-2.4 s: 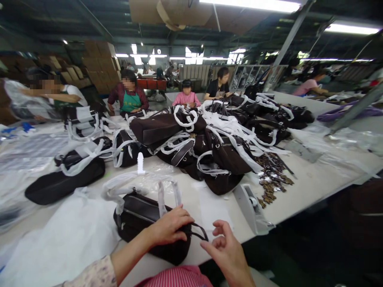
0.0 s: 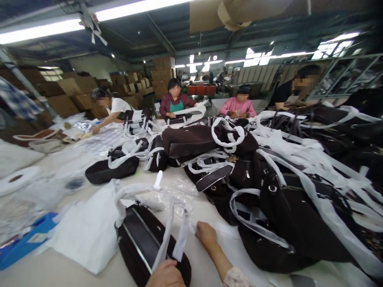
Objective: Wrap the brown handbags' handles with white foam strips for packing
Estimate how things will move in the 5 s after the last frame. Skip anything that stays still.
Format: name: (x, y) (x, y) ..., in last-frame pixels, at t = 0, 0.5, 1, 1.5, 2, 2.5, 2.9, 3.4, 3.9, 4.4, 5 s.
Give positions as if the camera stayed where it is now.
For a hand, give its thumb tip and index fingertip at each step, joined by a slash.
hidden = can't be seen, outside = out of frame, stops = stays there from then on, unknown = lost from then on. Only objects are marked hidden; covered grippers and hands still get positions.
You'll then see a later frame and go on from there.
small dark brown handbag with wrapped handles: (147, 251) (147, 248) (139, 258) (138, 256) (142, 251) (143, 250) (142, 249) (143, 250) (142, 250) (140, 249) (141, 256)
short white foam strip: (196, 229) (226, 270) outside outside (232, 268) (229, 266) (235, 270) (228, 275) (224, 275) (203, 286) outside
right hand: (200, 233)/(197, 231) (227, 281)/(223, 279) outside outside (229, 277)/(226, 272) (223, 265)/(224, 268) (224, 267)/(226, 272) (222, 269)/(223, 273) (213, 272)/(217, 270) (187, 283)/(195, 267) (180, 281)/(184, 278)

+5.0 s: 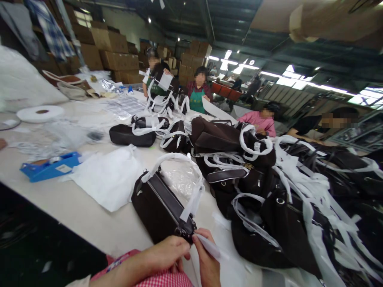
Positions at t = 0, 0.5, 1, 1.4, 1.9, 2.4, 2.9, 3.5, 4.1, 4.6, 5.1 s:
small dark brown handbag with wrapped handles: (162, 209) (162, 217) (159, 221) (152, 228) (142, 231) (143, 228) (144, 227) (146, 226) (147, 224) (152, 220) (158, 214)
short white foam strip: (208, 246) (209, 256) (183, 279) outside outside outside outside (121, 285) (127, 284) (133, 273) (136, 277)
left hand: (189, 251)/(190, 261) (192, 240)/(201, 243) (183, 249)/(186, 259) (160, 268)/(149, 279) outside outside outside outside outside outside/(132, 285) (139, 269)/(135, 281)
right hand: (194, 235)/(193, 236) (196, 256)/(196, 236) (194, 241)/(178, 241) (168, 251)/(161, 243) outside/(121, 276) outside/(123, 279) (130, 283)/(123, 278) (124, 286)/(126, 280) (134, 280)/(127, 284) (134, 276)/(131, 277) (141, 273)/(133, 261)

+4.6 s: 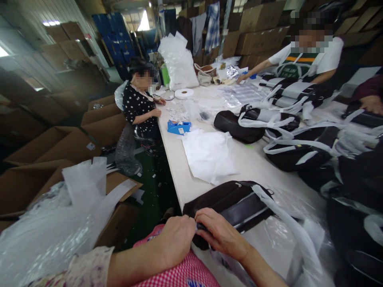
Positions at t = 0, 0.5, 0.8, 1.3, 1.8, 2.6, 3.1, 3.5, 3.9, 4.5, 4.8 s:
small dark brown handbag with wrapped handles: (227, 209) (236, 210) (236, 210) (238, 210) (236, 209) (237, 211) (237, 211) (237, 210) stops
short white foam strip: (196, 227) (198, 233) (195, 233) (202, 228) (200, 224) (205, 240) (206, 236) (210, 238) (209, 238) (208, 237) (206, 231)
left hand: (187, 231)/(192, 233) (201, 230)/(197, 234) (203, 233)/(197, 238) (201, 225)/(198, 234) (206, 226)/(202, 235) (208, 239)/(205, 239) (206, 243)/(206, 241) (207, 238)/(206, 240) (208, 238)/(205, 248) (206, 235)/(207, 241) (205, 232)/(208, 238)
right hand: (197, 231)/(195, 228) (203, 236)/(200, 220) (208, 236)/(201, 232) (207, 225)/(206, 232) (206, 221)/(207, 226) (218, 249)/(207, 248) (214, 247)/(206, 245) (217, 247)/(208, 243) (219, 248)/(209, 242) (216, 243)/(211, 230) (212, 234)/(205, 227)

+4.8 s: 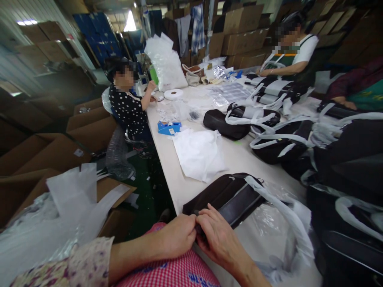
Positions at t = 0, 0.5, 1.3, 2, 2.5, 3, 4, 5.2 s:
short white foam strip: (196, 229) (187, 239) (195, 233) (192, 236) (195, 234) (197, 235) (201, 236) (201, 236)
left hand: (194, 230)/(198, 235) (195, 229)/(196, 229) (196, 229)/(190, 238) (198, 235)/(193, 238) (199, 231)/(191, 240) (198, 231)/(192, 239) (204, 230)/(198, 242) (195, 239)/(196, 243)
right hand: (201, 231)/(194, 225) (199, 234)/(195, 231) (201, 233)/(196, 225) (198, 246)/(194, 237) (202, 233)/(196, 235) (204, 232)/(200, 240) (205, 231)/(206, 237) (202, 236)/(202, 234)

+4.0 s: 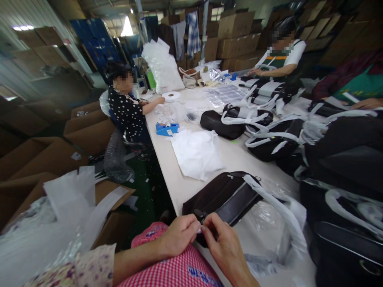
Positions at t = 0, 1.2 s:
left hand: (201, 223)/(196, 235) (194, 233)/(195, 237)

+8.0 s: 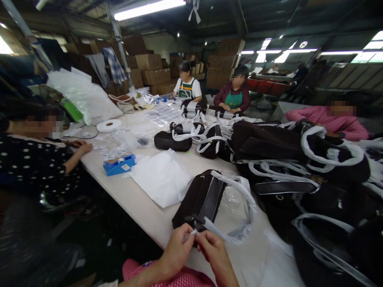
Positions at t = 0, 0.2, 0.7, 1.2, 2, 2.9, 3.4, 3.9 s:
left hand: (195, 233)/(196, 242) (197, 235)/(196, 243) (192, 232)/(191, 238) (188, 228)/(187, 234) (187, 228)/(187, 225) (191, 236)/(189, 242) (190, 242)/(192, 241) (187, 238)/(189, 240)
right hand: (196, 232)/(198, 248) (195, 231)/(199, 247) (193, 241)/(194, 249) (192, 252)/(192, 259) (191, 233)/(189, 227) (195, 236)/(189, 235) (181, 221)/(187, 228) (183, 227)/(187, 234)

